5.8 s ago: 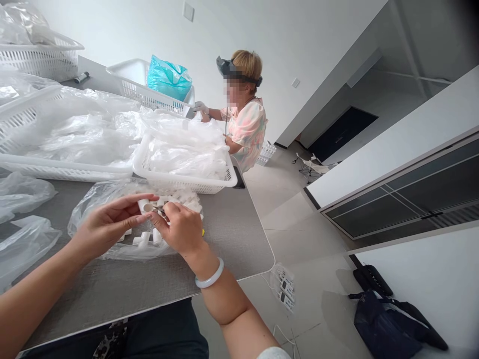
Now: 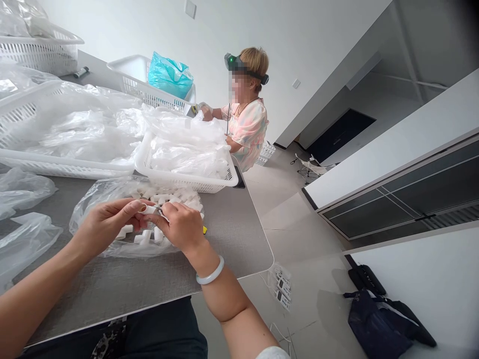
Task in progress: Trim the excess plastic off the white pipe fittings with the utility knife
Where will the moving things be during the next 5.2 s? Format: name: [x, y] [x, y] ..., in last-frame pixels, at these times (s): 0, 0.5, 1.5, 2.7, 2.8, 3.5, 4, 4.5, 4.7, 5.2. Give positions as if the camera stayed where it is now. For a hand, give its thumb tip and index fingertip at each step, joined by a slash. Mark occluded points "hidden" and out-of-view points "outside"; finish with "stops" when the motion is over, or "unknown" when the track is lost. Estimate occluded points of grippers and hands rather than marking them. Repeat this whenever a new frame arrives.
yellow utility knife: [182, 220] [182, 220] [183, 219] [183, 219] [183, 218] [189, 217] [211, 227] [208, 229] stops
left hand: [145, 203]/[148, 213] [143, 199]/[147, 213] [150, 216]/[154, 195] [148, 218]/[144, 215] [148, 218]/[144, 215] [147, 215]/[143, 207] [143, 213]/[140, 203] unknown
right hand: [139, 219]/[162, 220] [146, 216]/[162, 221] [150, 214]/[165, 219] [142, 217]/[162, 223] [144, 217]/[161, 222] [154, 209]/[166, 215] [168, 204]/[156, 200] [147, 218]/[131, 226] [172, 197]/[161, 197] [154, 185]/[148, 199]

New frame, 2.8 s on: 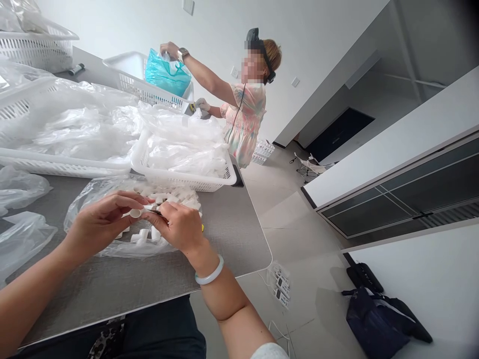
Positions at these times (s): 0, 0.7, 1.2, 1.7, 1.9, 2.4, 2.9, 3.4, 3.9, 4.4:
yellow utility knife: [180, 217] [185, 216] [206, 226] [203, 228] stops
white plastic tee pipe fitting: [141, 211] [142, 206] [140, 208] [140, 203] [140, 201] [141, 201] [143, 195] [147, 198] [126, 138] hidden
small clear plastic bag: hidden hidden hidden hidden hidden hidden hidden hidden [73, 139] [75, 123]
left hand: [144, 217]/[140, 214] [143, 214]/[139, 206] [139, 212]/[136, 202] unknown
right hand: [141, 216]/[159, 222] [151, 208]/[164, 215] [165, 203]/[153, 199] [144, 217]/[127, 225] [169, 196]/[158, 196] [151, 184]/[145, 198] [133, 200]/[134, 178] [139, 201]/[140, 190] [111, 134]/[115, 132] [78, 111]/[85, 119]

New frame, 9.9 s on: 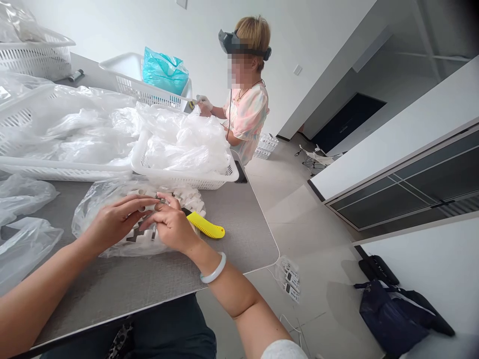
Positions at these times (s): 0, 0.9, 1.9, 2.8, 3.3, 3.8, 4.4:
white plastic tee pipe fitting: [149, 207] [141, 203] [140, 200] [142, 199] [143, 198] [141, 201] [145, 205]
left hand: [139, 209]/[159, 202] [140, 207]/[152, 199] [136, 193]/[139, 193] unknown
right hand: [154, 219]/[136, 231] [164, 215]/[147, 224] [160, 218]/[146, 224] [162, 208]/[158, 210] [155, 220]/[142, 227] [151, 221]/[134, 229] [159, 210]/[147, 204]

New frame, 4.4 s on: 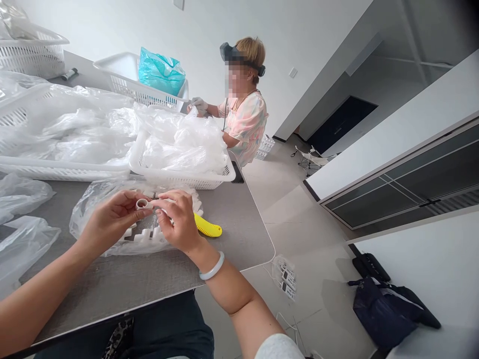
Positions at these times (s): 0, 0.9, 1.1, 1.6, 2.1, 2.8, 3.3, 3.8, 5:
yellow utility knife: [204, 225] [204, 225] [204, 225] [204, 225] [195, 217] [179, 206] [185, 211] stops
left hand: [152, 210]/[146, 203] [152, 212]/[150, 208] [154, 213]/[153, 206] [150, 209]/[147, 200] [146, 203]/[148, 201] [149, 213]/[154, 197] [152, 214]/[155, 197] [150, 213]/[152, 199] [149, 216]/[157, 203]
right hand: [157, 210]/[145, 204] [170, 203]/[154, 200] [167, 203]/[156, 199] [179, 196]/[172, 191] [198, 225]/[191, 213] [163, 206]/[158, 200] [139, 218]/[164, 216] [141, 219]/[164, 221] [148, 213]/[166, 216]

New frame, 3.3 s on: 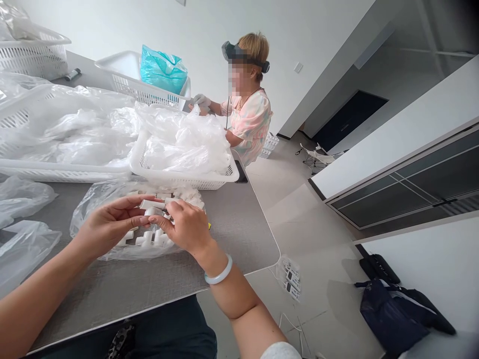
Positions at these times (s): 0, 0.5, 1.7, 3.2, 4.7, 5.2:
right hand: [140, 221]/[166, 218] [142, 221]/[166, 222] [150, 215]/[168, 217] [146, 218]/[169, 221] [142, 223]/[168, 222] [140, 224]/[170, 222]

